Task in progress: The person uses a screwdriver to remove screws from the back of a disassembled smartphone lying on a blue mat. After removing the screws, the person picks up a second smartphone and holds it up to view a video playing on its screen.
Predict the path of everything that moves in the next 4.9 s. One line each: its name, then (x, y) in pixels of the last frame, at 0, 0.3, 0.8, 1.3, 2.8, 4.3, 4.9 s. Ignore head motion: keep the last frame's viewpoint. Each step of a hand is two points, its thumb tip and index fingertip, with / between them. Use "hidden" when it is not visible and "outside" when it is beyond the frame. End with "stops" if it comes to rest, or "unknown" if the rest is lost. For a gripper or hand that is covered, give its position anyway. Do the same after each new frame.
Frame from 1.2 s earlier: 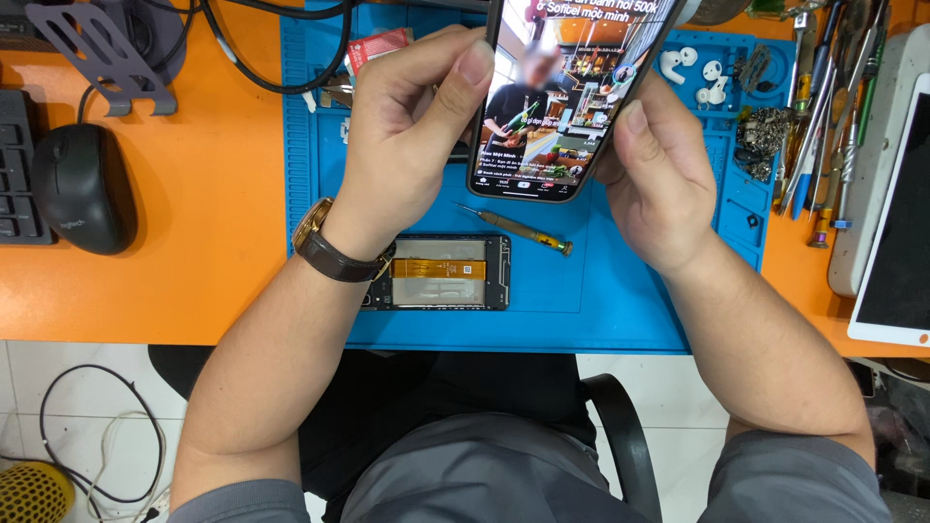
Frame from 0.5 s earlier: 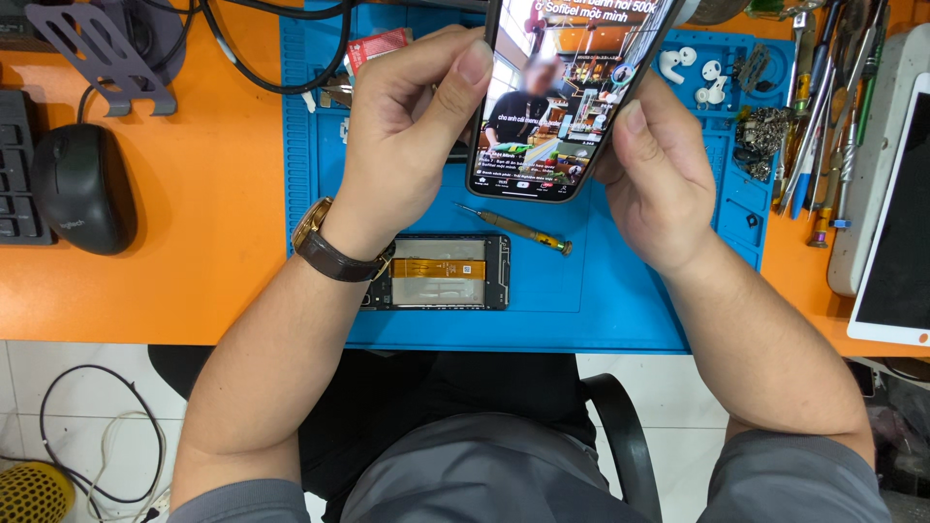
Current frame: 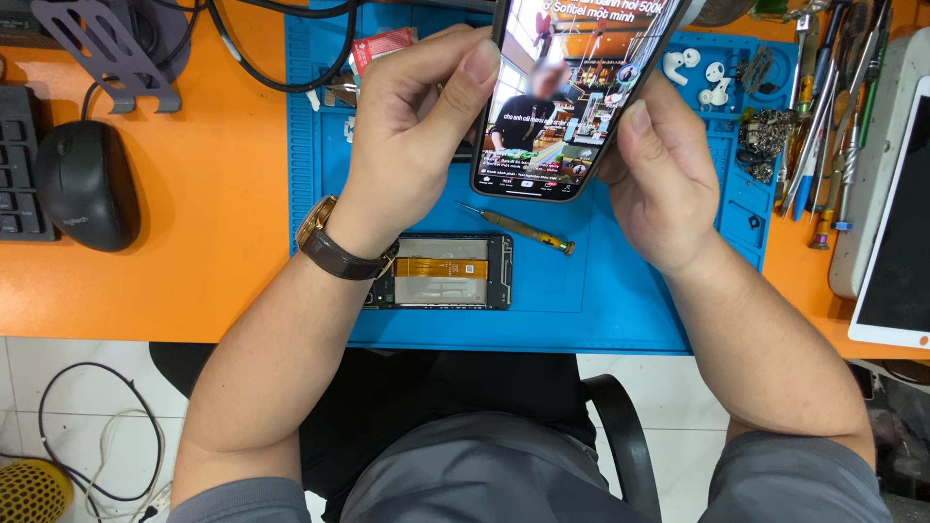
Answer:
left hand: (484, 75)/(511, 88) (481, 80)/(515, 70) (482, 83)/(512, 73) (488, 68)/(511, 94) (477, 86)/(505, 67) (481, 87)/(508, 77) (482, 86)/(518, 70)

